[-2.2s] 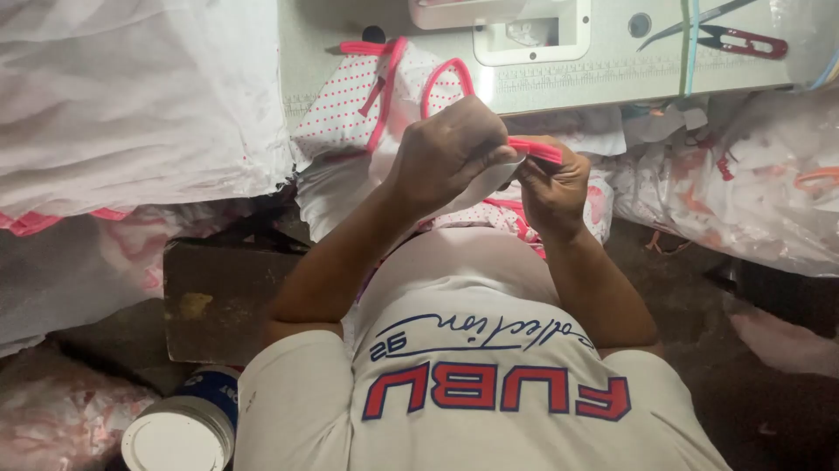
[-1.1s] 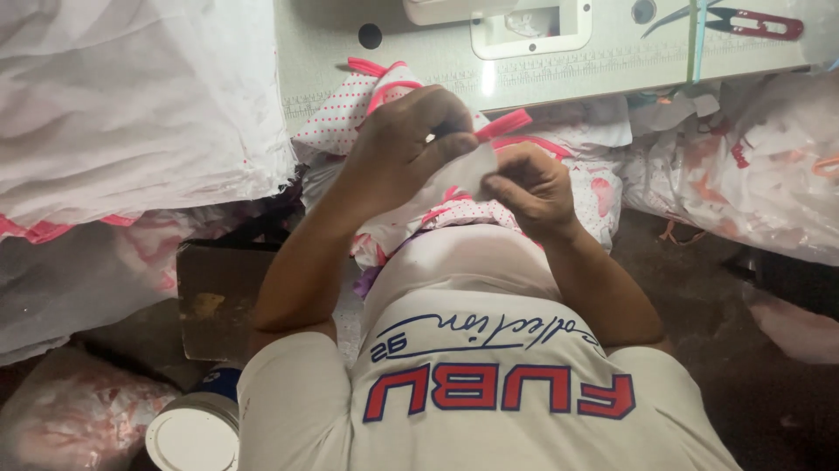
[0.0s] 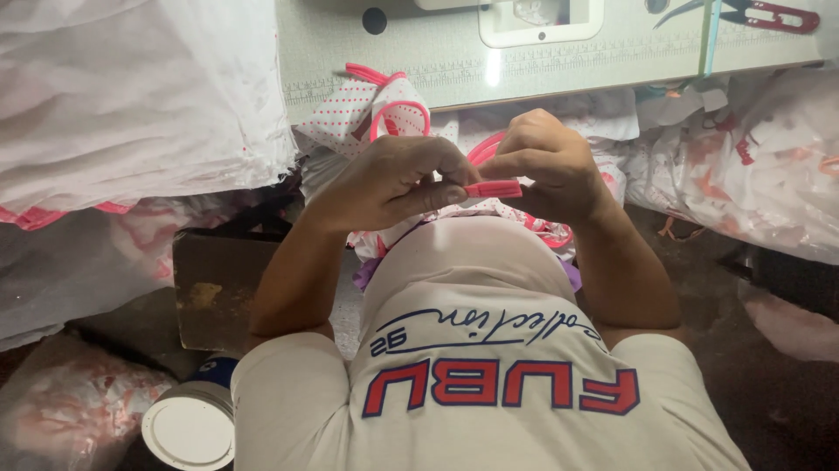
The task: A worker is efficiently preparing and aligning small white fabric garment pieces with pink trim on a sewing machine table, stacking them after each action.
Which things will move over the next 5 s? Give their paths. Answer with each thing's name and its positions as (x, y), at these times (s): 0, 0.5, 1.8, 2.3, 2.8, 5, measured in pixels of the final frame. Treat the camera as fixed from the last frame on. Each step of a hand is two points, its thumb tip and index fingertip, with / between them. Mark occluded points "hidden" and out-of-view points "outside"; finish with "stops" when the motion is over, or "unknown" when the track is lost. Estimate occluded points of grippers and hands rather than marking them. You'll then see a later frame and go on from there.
white polka-dot garment with pink trim: (393, 120) (427, 169) (444, 219) (436, 225) outside outside
left hand: (464, 188)/(462, 186) (471, 238)/(483, 233) (442, 245)/(447, 229) (429, 214)/(439, 215) outside unknown
right hand: (482, 194)/(479, 174) (528, 307)/(553, 298) (494, 238)/(510, 252) (465, 276)/(455, 279) (485, 8)/outside outside

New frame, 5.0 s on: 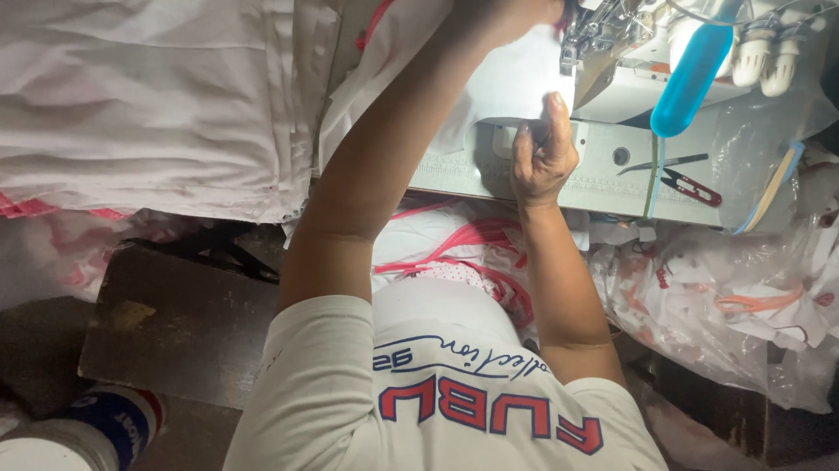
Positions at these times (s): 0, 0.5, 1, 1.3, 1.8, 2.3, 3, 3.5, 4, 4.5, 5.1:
white polka-dot garment with pink trim: (492, 85) (487, 82) (408, 69) (403, 89) (401, 83) (446, 118) (500, 161) (537, 206) (522, 216) (447, 240) (492, 168)
right hand: (532, 127)/(559, 96) (530, 129)/(558, 100) (529, 127)/(553, 102) (544, 111)/(542, 101) (650, 134)/(652, 129) (613, 136)/(621, 126) (640, 155)/(609, 147) (595, 245)/(575, 191) (612, 166)/(636, 135) (503, 224)/(501, 223) (552, 133)/(545, 136)

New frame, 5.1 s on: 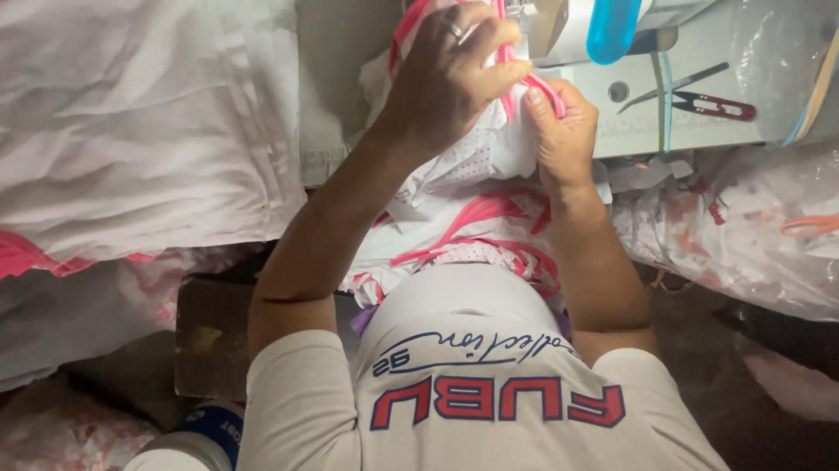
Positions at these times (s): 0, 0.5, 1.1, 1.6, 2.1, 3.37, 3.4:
white polka-dot garment with pink trim: (472, 144) (462, 158) (458, 192) (459, 169) (491, 157) (456, 121) (457, 123)
left hand: (506, 55)/(514, 64) (534, 111)/(505, 112) (533, 133)/(508, 132) (464, 90)/(457, 100) (513, 182)/(481, 191) (496, 51)/(475, 51) (494, 47)/(477, 52)
right hand: (531, 92)/(527, 96) (540, 102)/(536, 109) (532, 150)/(526, 139) (517, 148)/(505, 158) (527, 158)/(522, 175) (497, 140)/(503, 155) (498, 141)/(502, 154)

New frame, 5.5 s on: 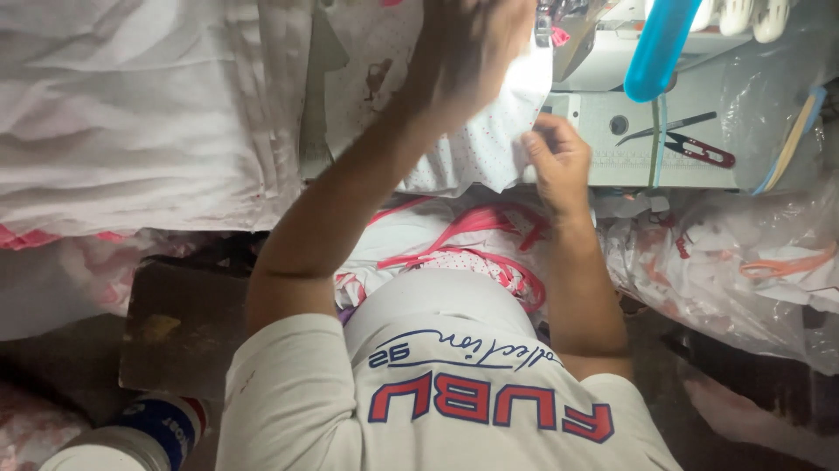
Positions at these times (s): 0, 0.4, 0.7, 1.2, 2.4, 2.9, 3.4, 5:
white polka-dot garment with pink trim: (459, 124) (409, 81) (430, 77) (441, 98) (443, 115) (467, 94) hidden hidden
left hand: (510, 5)/(509, 32) (523, 74)/(514, 81) (517, 110)/(511, 97) (510, 161)/(501, 149) (527, 230)/(526, 227) (496, 51)/(495, 33) unknown
right hand: (527, 134)/(530, 122) (537, 74)/(532, 74) (614, 85)/(611, 79) (506, 169)/(508, 164) (529, 224)/(538, 191) (510, 167)/(511, 156) (505, 136)/(525, 90) (350, 230)/(347, 226)

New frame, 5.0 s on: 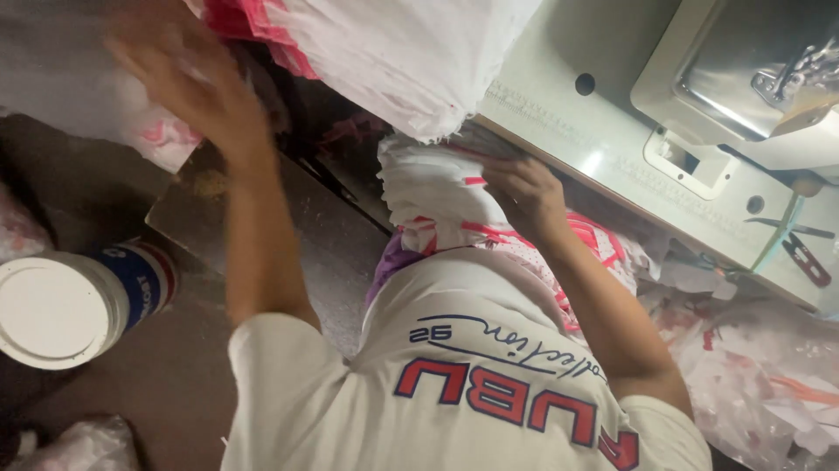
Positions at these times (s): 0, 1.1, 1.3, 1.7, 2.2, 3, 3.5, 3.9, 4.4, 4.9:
red thread snips: (805, 258) (804, 258) (795, 290) (685, 252) (545, 171) (482, 145) (482, 138) (471, 146) (483, 124) (492, 138)
left hand: (210, 33)/(191, 14) (453, 152)/(445, 141) (468, 134)/(464, 125) (302, 157)/(285, 135) (459, 120)/(465, 107) (458, 165)/(449, 166) (452, 142)/(453, 147) (456, 163)/(445, 161) (462, 161)/(457, 157) (460, 132)/(465, 136)
right hand: (485, 182)/(483, 178) (796, 276)/(808, 262) (818, 293)/(797, 287) (704, 242)/(698, 221) (536, 174)/(549, 164) (492, 138)/(525, 148) (486, 135)/(509, 147) (476, 141)/(504, 150) (466, 122)/(488, 141) (473, 147)/(484, 131)

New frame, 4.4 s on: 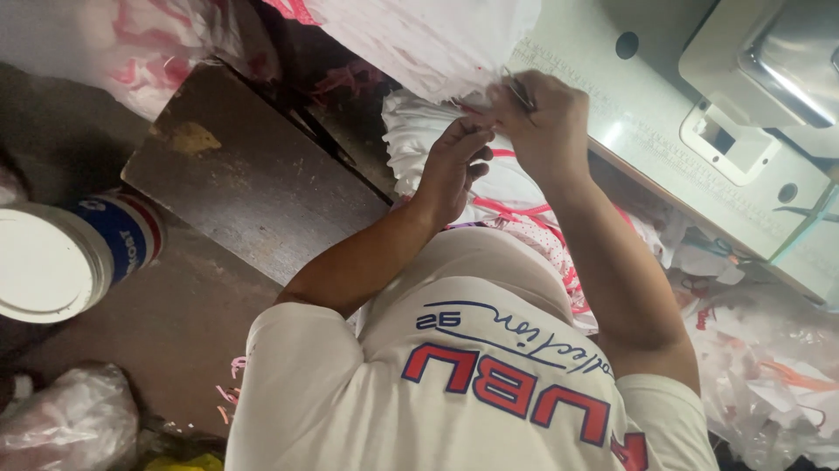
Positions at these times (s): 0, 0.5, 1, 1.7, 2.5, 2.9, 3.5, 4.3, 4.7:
red thread snips: (514, 92) (522, 109) (516, 97) (582, 196) outside (822, 260) (810, 248) (826, 246) (826, 246)
white garment piece with pink trim: (511, 196) (511, 196) (511, 196) (511, 196) (511, 196) (511, 196) (511, 196) (553, 215) (557, 185)
left hand: (488, 135)/(482, 130) (493, 105)/(499, 110) (494, 107)/(502, 105) (402, 115)/(413, 107) unknown
right hand: (499, 90)/(522, 115) (507, 123)/(520, 103) (500, 94)/(547, 116) (565, 196)/(569, 199) outside (807, 256)/(827, 247) (794, 254)/outside (646, 248)/(650, 246) (709, 284)/(710, 267)

